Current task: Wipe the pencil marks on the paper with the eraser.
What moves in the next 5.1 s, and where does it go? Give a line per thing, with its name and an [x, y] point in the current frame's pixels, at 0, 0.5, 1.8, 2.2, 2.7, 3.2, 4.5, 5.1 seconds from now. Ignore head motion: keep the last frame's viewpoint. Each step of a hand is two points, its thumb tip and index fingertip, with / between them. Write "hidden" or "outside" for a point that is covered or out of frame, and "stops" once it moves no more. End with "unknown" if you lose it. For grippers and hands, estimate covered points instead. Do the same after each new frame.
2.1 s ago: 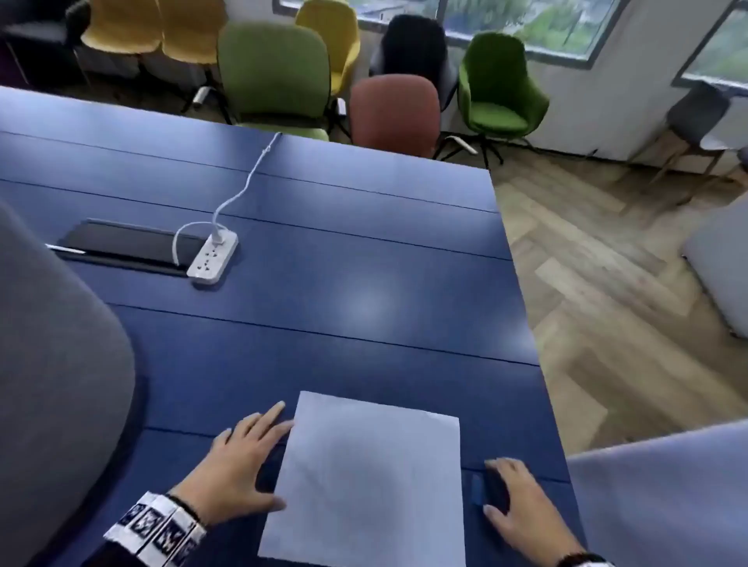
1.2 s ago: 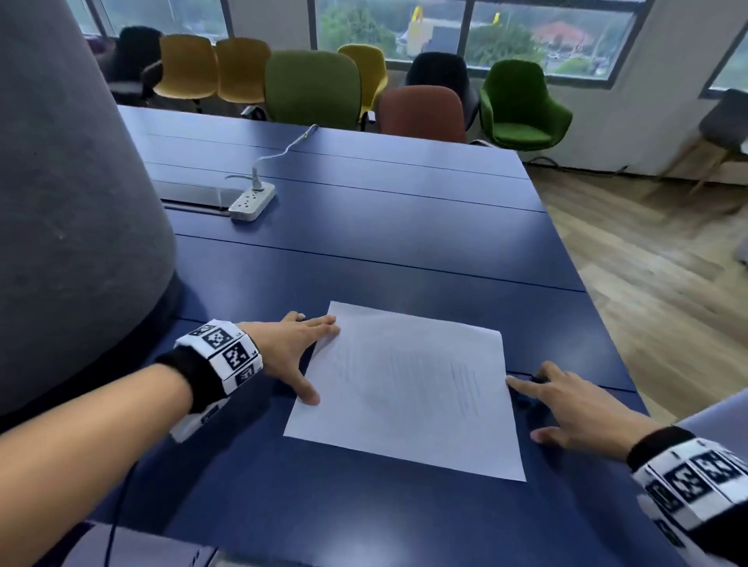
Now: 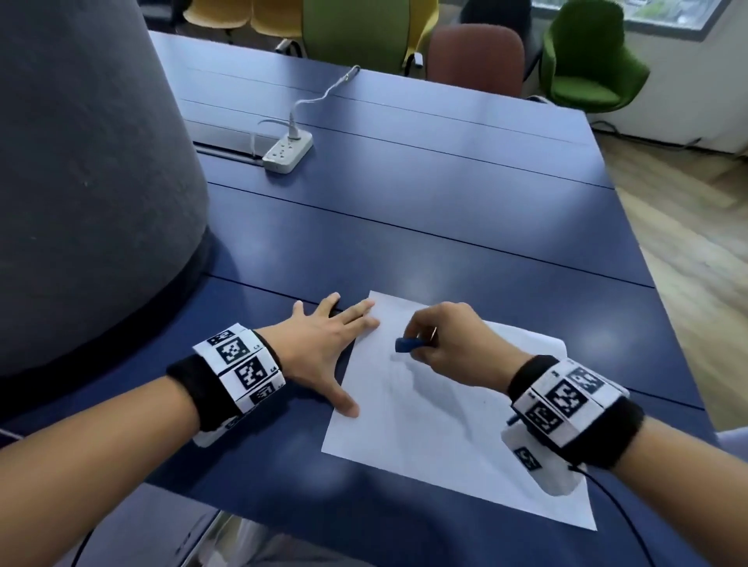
small blue eraser: [408, 345] [387, 356] [392, 427] [390, 419] [395, 377] [396, 411] [404, 383] [407, 366]
white sheet of paper: [458, 400] [462, 405] [479, 451] stops
left hand: [356, 417]/[377, 320] [356, 420]/[377, 316] [360, 475]/[384, 353] [361, 477]/[385, 353] [360, 476]/[386, 353] [360, 475]/[384, 352] [361, 477]/[382, 355] [360, 478]/[388, 358]
right hand: [417, 349]/[408, 344] [384, 359]/[402, 364] [393, 441]/[395, 435] [391, 435]/[395, 425] [395, 393]/[400, 392] [395, 429]/[399, 419] [404, 398]/[406, 391] [408, 380]/[410, 375]

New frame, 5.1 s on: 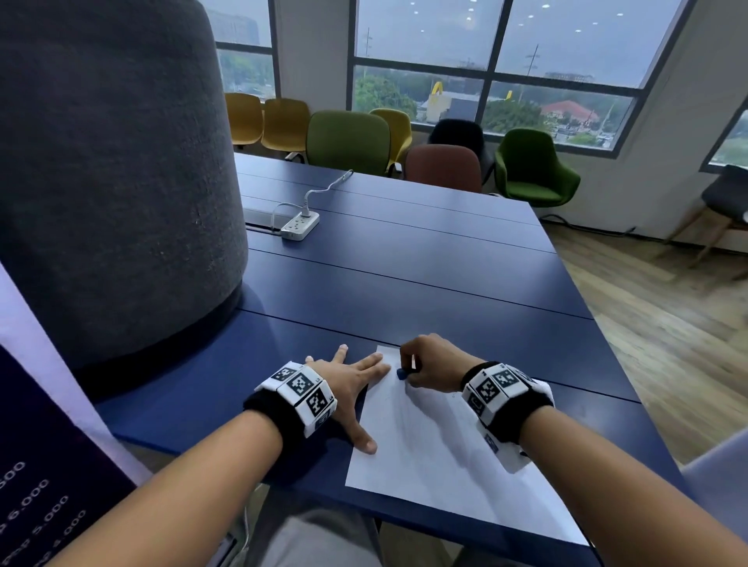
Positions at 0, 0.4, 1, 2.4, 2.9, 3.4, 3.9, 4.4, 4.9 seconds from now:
small blue eraser: [403, 373] [398, 396] [398, 410] [399, 392] [396, 371] [401, 399] [403, 395] [409, 431] [404, 418]
right hand: [405, 378]/[407, 374] [403, 404]/[403, 398] [403, 417]/[406, 412] [403, 400]/[399, 390] [397, 374]/[398, 365] [406, 405]/[402, 398] [406, 403]/[403, 393] [414, 433]/[409, 428] [404, 424]/[403, 417]

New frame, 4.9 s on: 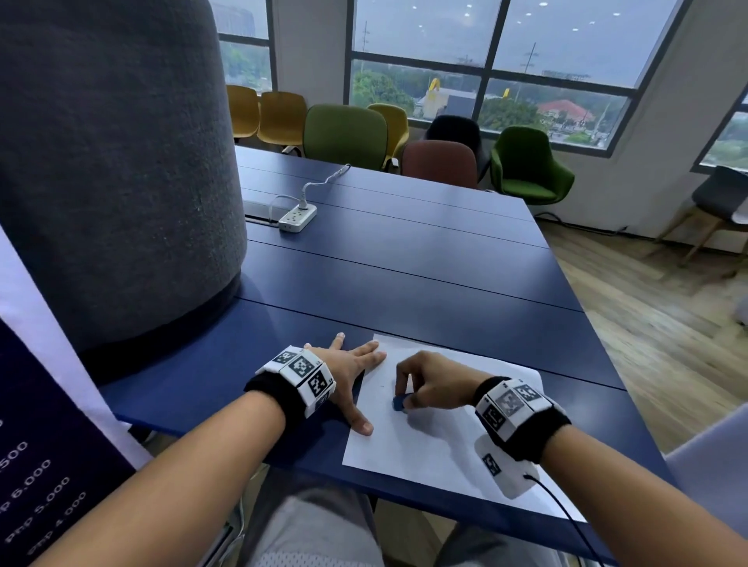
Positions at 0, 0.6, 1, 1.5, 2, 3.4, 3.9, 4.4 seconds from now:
small blue eraser: [400, 402] [401, 385] [403, 378] [403, 370] [400, 395] [385, 373] [391, 364] [396, 361]
right hand: [399, 407]/[398, 400] [407, 388]/[401, 384] [406, 379]/[405, 375] [409, 377]/[407, 370] [408, 398]/[403, 393] [395, 376]/[406, 382] [391, 364]/[406, 373] [395, 355]/[410, 367]

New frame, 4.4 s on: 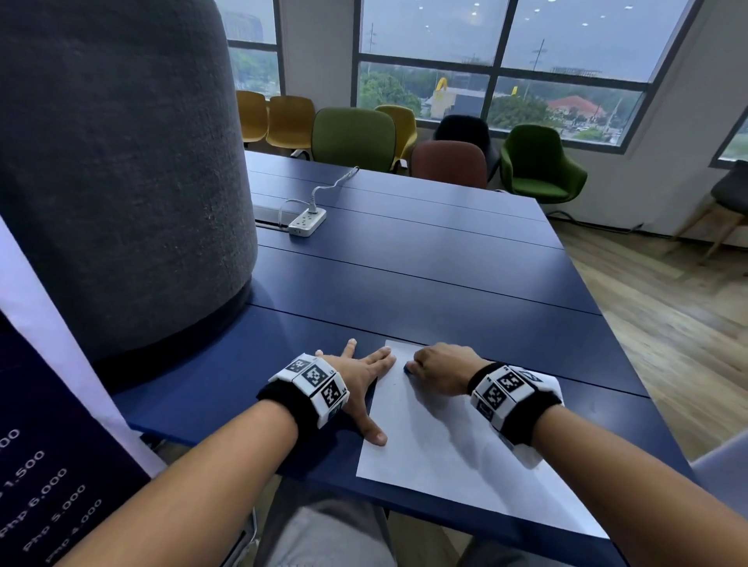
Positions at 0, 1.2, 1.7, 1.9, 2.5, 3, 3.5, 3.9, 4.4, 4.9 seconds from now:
small blue eraser: [409, 368] [420, 369] [412, 388] [415, 383] [416, 389] [419, 389] [418, 419] [419, 414] [424, 435] [417, 374]
left hand: [379, 447]/[393, 356] [380, 448]/[394, 357] [379, 445]/[395, 356] [379, 446]/[398, 360] [379, 446]/[399, 360] [379, 446]/[405, 365] stops
right hand: [408, 362]/[424, 374] [421, 365]/[436, 380] [414, 382]/[430, 395] [416, 376]/[431, 390] [415, 382]/[430, 396] [418, 384]/[435, 398] [416, 413]/[438, 425] [419, 411]/[440, 424] [422, 430]/[452, 438] [416, 372]/[434, 382]

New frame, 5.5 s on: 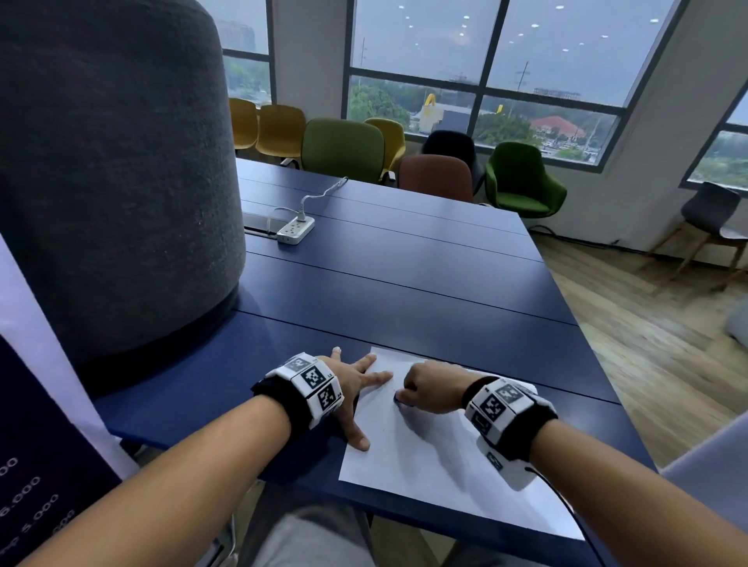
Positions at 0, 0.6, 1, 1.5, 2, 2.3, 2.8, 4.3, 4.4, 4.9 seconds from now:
small blue eraser: [397, 397] [422, 452] [450, 477] [454, 488] [452, 489] [453, 488] [453, 486] [409, 391] [413, 410] [404, 395]
left hand: [362, 450]/[390, 371] [363, 449]/[391, 371] [356, 411]/[373, 366] [428, 467]/[420, 421] [405, 446]/[367, 396] [436, 425]/[427, 379] [425, 430]/[408, 381] [382, 464]/[389, 369] stops
right hand: [396, 397]/[418, 407] [419, 447]/[438, 460] [466, 486]/[442, 470] [463, 496]/[452, 502] [467, 500]/[449, 500] [462, 494]/[457, 506] [459, 496]/[447, 493] [408, 395]/[420, 393] [409, 411]/[422, 408] [402, 398]/[407, 393]

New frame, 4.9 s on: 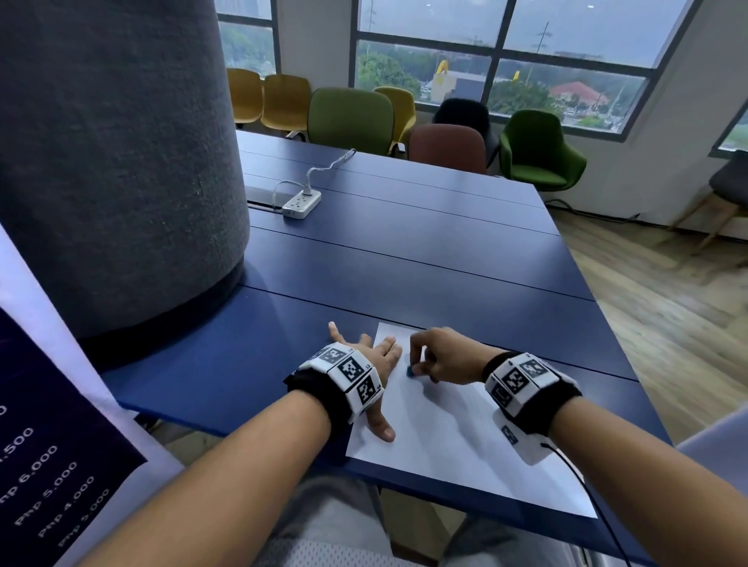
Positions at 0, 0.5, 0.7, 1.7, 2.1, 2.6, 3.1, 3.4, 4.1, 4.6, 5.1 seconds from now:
small blue eraser: [413, 371] [409, 377] [413, 400] [418, 401] [418, 378] [423, 392] [421, 387] [425, 408] [426, 387] [429, 394] [420, 367]
right hand: [411, 374]/[415, 368] [409, 380]/[413, 373] [411, 401]/[415, 394] [420, 402]/[424, 396] [422, 379]/[426, 377] [425, 392]/[428, 386] [423, 387]/[428, 383] [428, 407]/[431, 402] [429, 388]/[434, 384] [431, 394]/[436, 390] [420, 368]/[425, 365]

